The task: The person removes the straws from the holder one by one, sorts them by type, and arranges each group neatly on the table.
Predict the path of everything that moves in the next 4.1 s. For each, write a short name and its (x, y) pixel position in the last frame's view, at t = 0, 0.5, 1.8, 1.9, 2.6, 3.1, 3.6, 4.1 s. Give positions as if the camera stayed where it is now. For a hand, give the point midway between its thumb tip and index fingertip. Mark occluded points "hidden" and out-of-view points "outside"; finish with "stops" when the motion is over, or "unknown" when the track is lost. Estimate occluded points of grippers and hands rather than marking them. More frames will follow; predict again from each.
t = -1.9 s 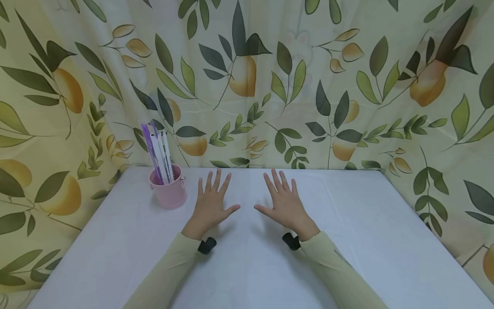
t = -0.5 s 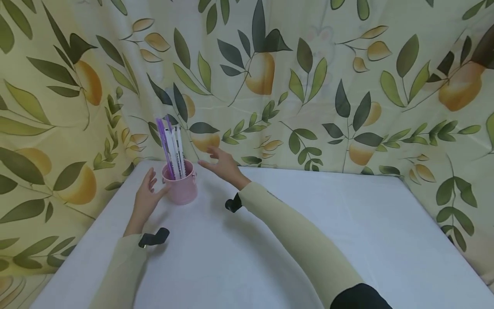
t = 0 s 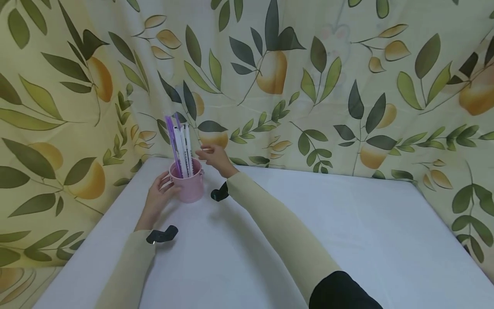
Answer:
white paper-wrapped straw: (189, 152) (189, 152) (200, 119) (203, 113) (264, 149) (308, 189) (316, 203) (312, 210)
right hand: (207, 150) (201, 151) (209, 113) (211, 109) (269, 141) (312, 175) (322, 190) (318, 198)

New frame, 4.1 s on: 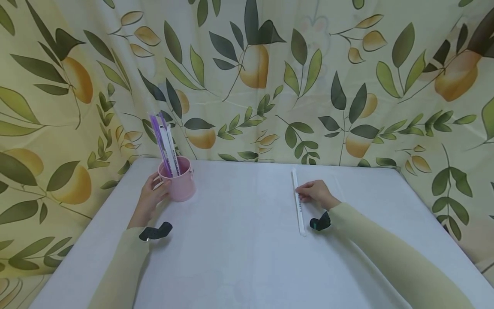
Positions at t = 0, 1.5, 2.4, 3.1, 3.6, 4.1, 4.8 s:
white paper-wrapped straw: (298, 202) (286, 198) stops
right hand: (306, 190) (279, 161) (201, 141) (185, 145) (181, 149) (186, 148) (189, 138)

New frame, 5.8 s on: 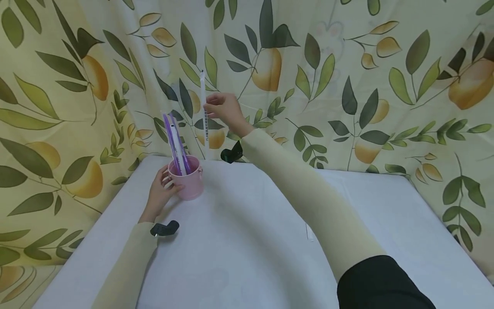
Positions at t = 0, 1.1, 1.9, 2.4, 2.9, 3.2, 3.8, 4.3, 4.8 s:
white paper-wrapped straw: (205, 117) (289, 164) (325, 199) (323, 203) (321, 207) stops
right hand: (213, 105) (296, 148) (330, 179) (330, 186) (326, 190) stops

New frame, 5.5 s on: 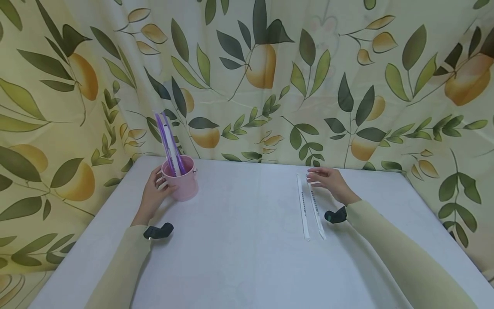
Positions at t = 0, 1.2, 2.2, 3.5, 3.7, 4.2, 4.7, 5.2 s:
purple straw: hidden hidden (175, 147) (182, 140) (184, 134) (189, 122) (198, 111) (211, 148)
right hand: (317, 173) (240, 136) (187, 142) (189, 146) (192, 141) (195, 120) (203, 110) (217, 142)

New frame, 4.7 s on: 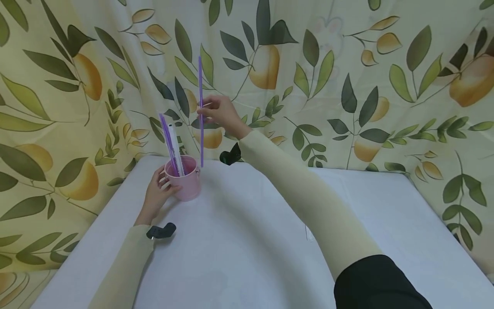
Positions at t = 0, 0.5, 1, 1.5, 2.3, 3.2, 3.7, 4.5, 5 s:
purple straw: (201, 112) (215, 149) (228, 176) (229, 187) (230, 192) (228, 194) (227, 195) (226, 199) (226, 199)
right hand: (207, 110) (220, 142) (232, 167) (234, 178) (236, 185) (236, 187) (236, 186) (241, 175) (241, 159)

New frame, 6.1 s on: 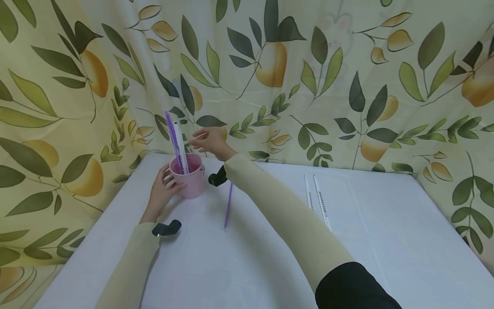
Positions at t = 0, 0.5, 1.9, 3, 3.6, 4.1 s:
white paper-wrapped straw: (183, 149) (182, 148) (179, 152) (185, 137) (202, 114) (247, 126)
right hand: (200, 139) (193, 144) (186, 154) (190, 132) (206, 108) (249, 121)

